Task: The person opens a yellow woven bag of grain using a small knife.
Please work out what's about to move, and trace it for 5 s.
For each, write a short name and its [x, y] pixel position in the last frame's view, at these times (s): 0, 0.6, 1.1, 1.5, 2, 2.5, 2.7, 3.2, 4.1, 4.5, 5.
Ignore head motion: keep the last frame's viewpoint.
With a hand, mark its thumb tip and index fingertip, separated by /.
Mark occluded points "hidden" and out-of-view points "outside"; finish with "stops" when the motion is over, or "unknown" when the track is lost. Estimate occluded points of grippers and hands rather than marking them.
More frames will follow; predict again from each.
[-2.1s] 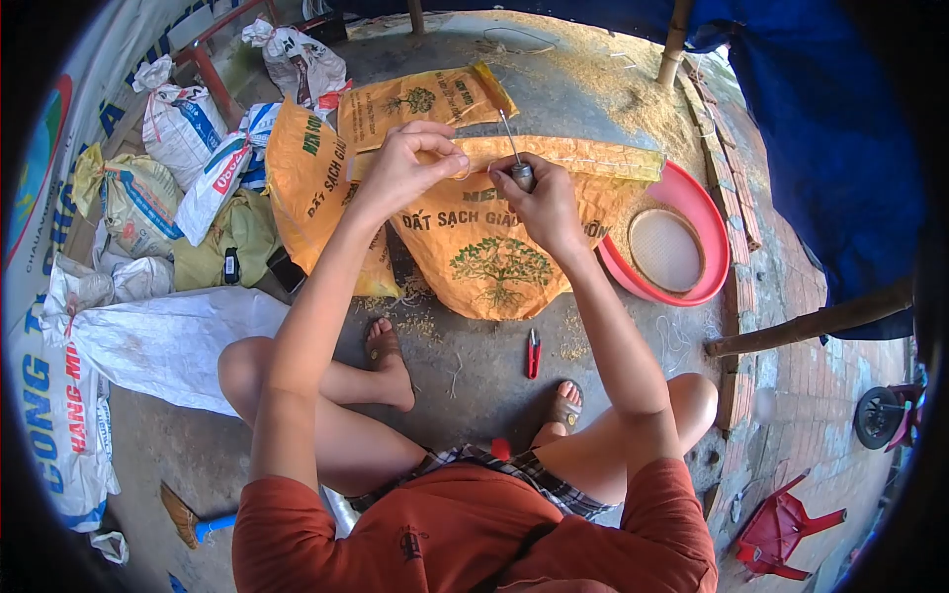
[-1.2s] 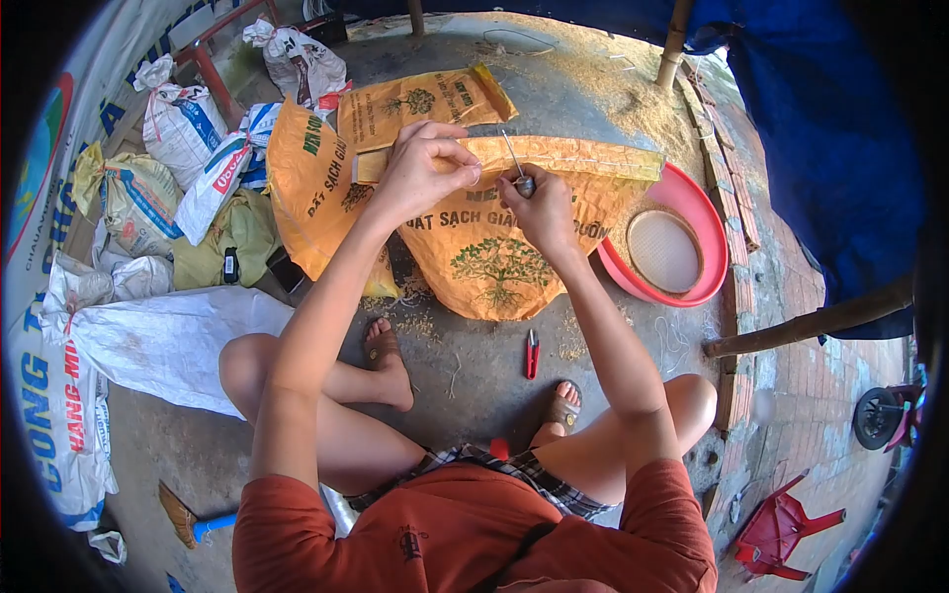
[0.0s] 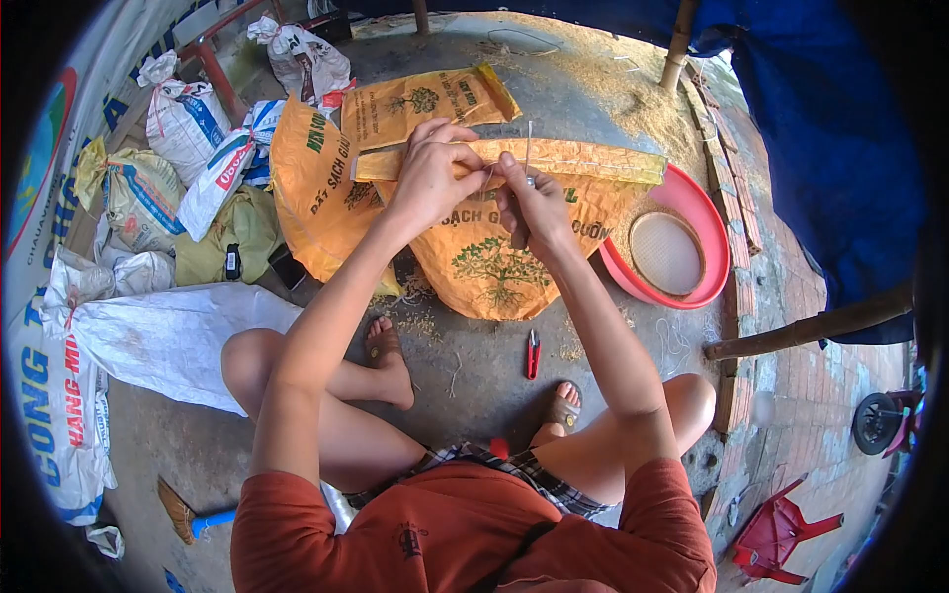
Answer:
small awl-like knife with round handle: [526, 181] [538, 165] [524, 177] [518, 183] [517, 179] [516, 182] [516, 185] [510, 189] [521, 175] [546, 164] [576, 150]
white stitching thread: [491, 172] [473, 145] [471, 155] [474, 185] [474, 180] [424, 108] [414, 131] [454, 121] [476, 170] [467, 142] [451, 128]
left hand: [478, 176]/[475, 167] [438, 147]/[431, 148] [447, 160]/[449, 158] [478, 99]/[479, 124] [479, 139]/[468, 167] [401, 65]/[408, 83] [386, 64]/[390, 82] [439, 132]/[421, 121] [463, 169]/[457, 121] [448, 144]/[447, 148] [448, 139]/[443, 139]
right hand: [499, 170]/[493, 178] [508, 166]/[509, 154] [496, 177]/[498, 166] [491, 187]/[494, 181] [490, 182]/[493, 177] [491, 187]/[494, 182] [493, 189]/[494, 182] [486, 194]/[488, 186] [484, 177]/[483, 176] [525, 159]/[533, 137] [558, 149]/[569, 144]

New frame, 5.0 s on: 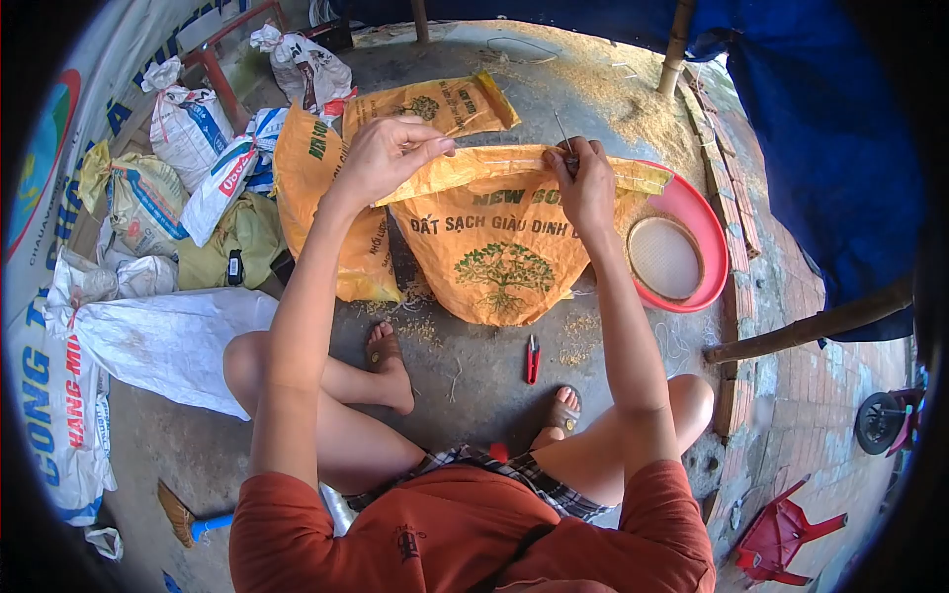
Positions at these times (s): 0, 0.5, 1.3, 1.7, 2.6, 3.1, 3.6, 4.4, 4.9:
small awl-like knife with round handle: [571, 156] [574, 155] [590, 159] [512, 191] [527, 189] [517, 192] [515, 189] [490, 247] [611, 162]
white stitching thread: [449, 135] [442, 133] [437, 131] [495, 208] [421, 146] [421, 160] [425, 163] [340, 105] hidden
left hand: [446, 145]/[442, 146] [427, 128]/[431, 133] [428, 122]/[426, 126] [472, 192]/[476, 185] [428, 122]/[429, 137] [443, 98]/[439, 107] [452, 92]/[449, 103] [336, 108]/[327, 108] [488, 164]/[488, 129]
right hand: [553, 155]/[565, 150] [554, 153]/[567, 152] [566, 153]/[573, 137] [484, 198]/[483, 186] [510, 197]/[514, 199] [488, 188]/[492, 196] [490, 180]/[495, 194] [475, 250]/[476, 235] [596, 162]/[600, 140]

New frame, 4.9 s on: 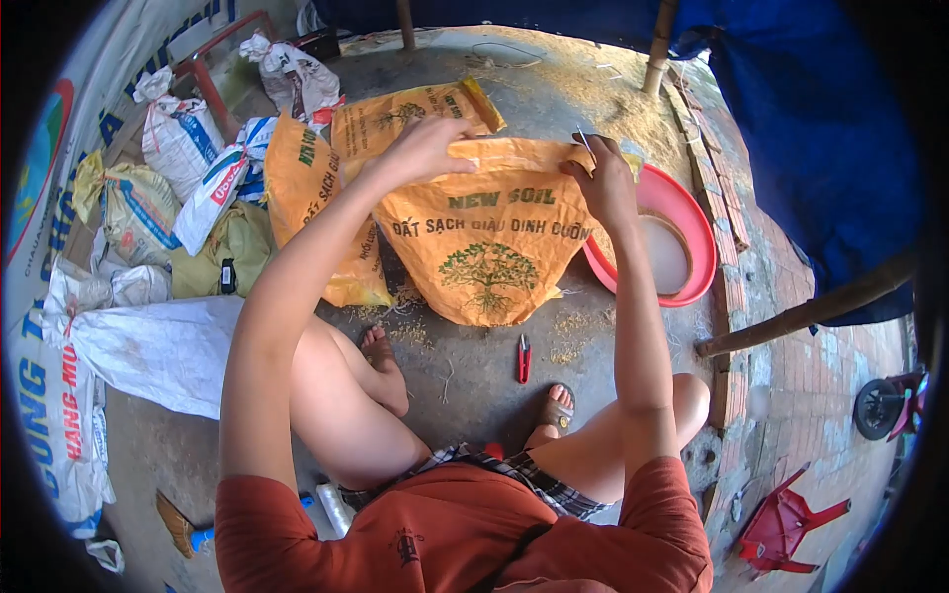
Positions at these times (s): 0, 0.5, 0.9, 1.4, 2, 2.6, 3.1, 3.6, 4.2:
small awl-like knife with round handle: [592, 159] [602, 153] [444, 218] [439, 206] [452, 200] [445, 200] [449, 199] [469, 181] [468, 181]
left hand: [472, 165]/[472, 131] [427, 171]/[428, 148] [403, 181]/[410, 167] [408, 175]/[416, 162] [419, 164]/[421, 154] [419, 166]/[422, 156] [427, 162]/[425, 155] [444, 149]/[442, 137] [452, 149]/[450, 141]
right hand: [577, 159]/[581, 137] [586, 150]/[601, 127] [427, 223]/[422, 201] [430, 212]/[423, 204] [438, 208]/[433, 201] [433, 208]/[430, 212] [441, 210]/[448, 211] [468, 184]/[448, 191] [473, 176]/[451, 182]

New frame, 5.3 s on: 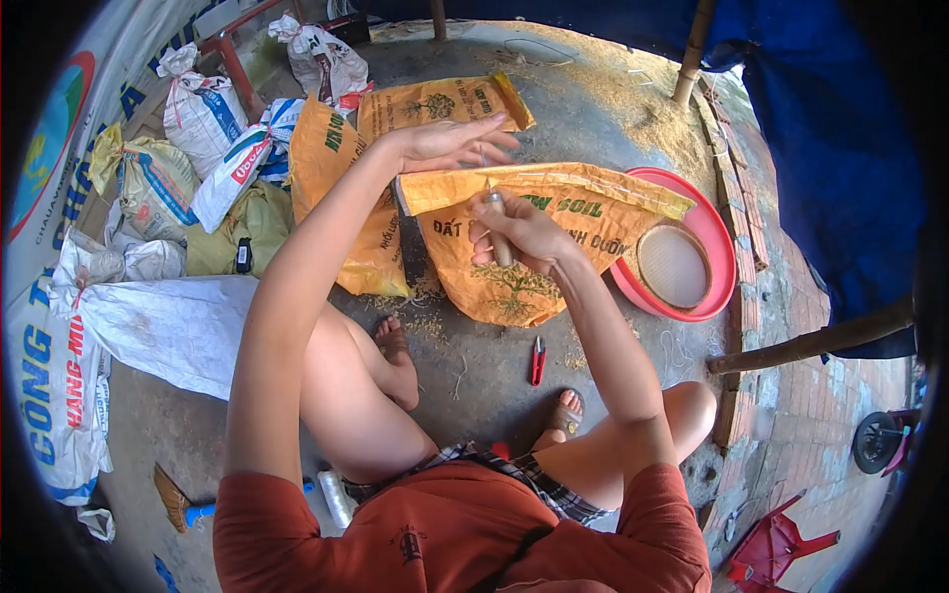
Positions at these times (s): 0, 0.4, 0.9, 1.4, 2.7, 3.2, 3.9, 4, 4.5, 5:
small awl-like knife with round handle: [494, 203] [491, 213] [486, 210] [487, 212] [495, 185] [502, 181] [505, 180] [512, 177] [501, 188] [494, 202]
left hand: [497, 109]/[504, 144] [496, 136]/[485, 175] [459, 151]/[458, 150] [479, 155]/[478, 149] [480, 159]/[475, 139] [482, 153]/[484, 135] [484, 148]/[482, 136] [484, 146]/[482, 135] [485, 147]/[483, 135] [491, 146]/[476, 141]
right hand: [477, 206]/[472, 212] [476, 221]/[470, 220] [471, 217]/[464, 217] [472, 226]/[469, 224] [506, 184]/[488, 186] [511, 183]/[502, 195] [519, 178]/[510, 189] [519, 176]/[508, 188] [498, 196]/[496, 210] [485, 215]/[498, 219]

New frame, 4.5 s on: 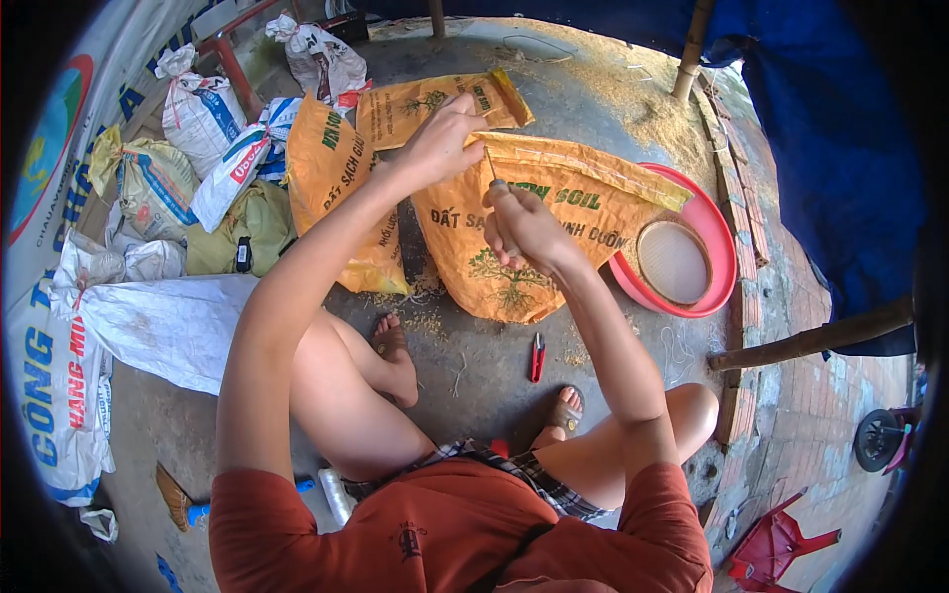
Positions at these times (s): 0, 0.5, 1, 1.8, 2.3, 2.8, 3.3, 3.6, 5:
small awl-like knife with round handle: [497, 184] [490, 198] [492, 191] [538, 204] [513, 183] [509, 179] [513, 180] stops
left hand: [481, 143]/[479, 132] [487, 142]/[472, 137] [470, 142]/[455, 136] [452, 141]/[454, 136] [472, 179]/[461, 167] [476, 197]/[464, 186] [468, 194]/[465, 181] [467, 200]/[474, 187] [461, 175]/[451, 167]
right hand: [493, 192]/[493, 206] [482, 212]/[495, 215] [489, 193]/[480, 210] [535, 212]/[543, 203] [499, 193]/[509, 183] [494, 191]/[500, 189] [494, 188]/[499, 185] [498, 186]/[503, 180] [489, 177]/[489, 187]

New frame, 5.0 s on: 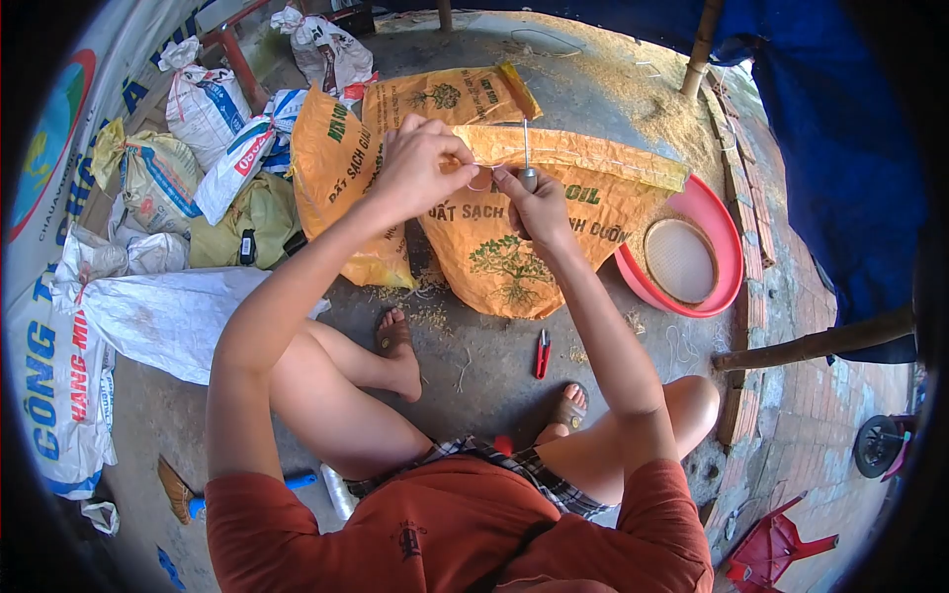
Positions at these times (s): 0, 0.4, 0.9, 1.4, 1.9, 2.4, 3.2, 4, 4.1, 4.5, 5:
small awl-like knife with round handle: [526, 172] [539, 159] [496, 184] [478, 213] [470, 205] [473, 194] [509, 176] [560, 154] [581, 148] [615, 150] [623, 151]
white stitching thread: [483, 175] [455, 136] [452, 129] [442, 119] [434, 112] [405, 125] hidden hidden hidden hidden hidden
left hand: [469, 169]/[459, 160] [414, 123]/[413, 128] [457, 102]/[461, 112] [498, 122]/[474, 139] [421, 80]/[421, 94] [419, 78]/[413, 86] [445, 113]/[414, 123] [458, 159]/[442, 139] [457, 160]/[443, 140] [454, 160]/[441, 140] [448, 157]/[442, 136]
right hand: [497, 171]/[497, 181] [506, 158]/[503, 159] [481, 198]/[479, 182] [476, 221]/[472, 208] [469, 216]/[465, 200] [467, 206]/[467, 188] [486, 182]/[486, 183] [542, 160]/[544, 140] [566, 153]/[570, 129] [602, 155]/[610, 150] [610, 155]/[620, 150]

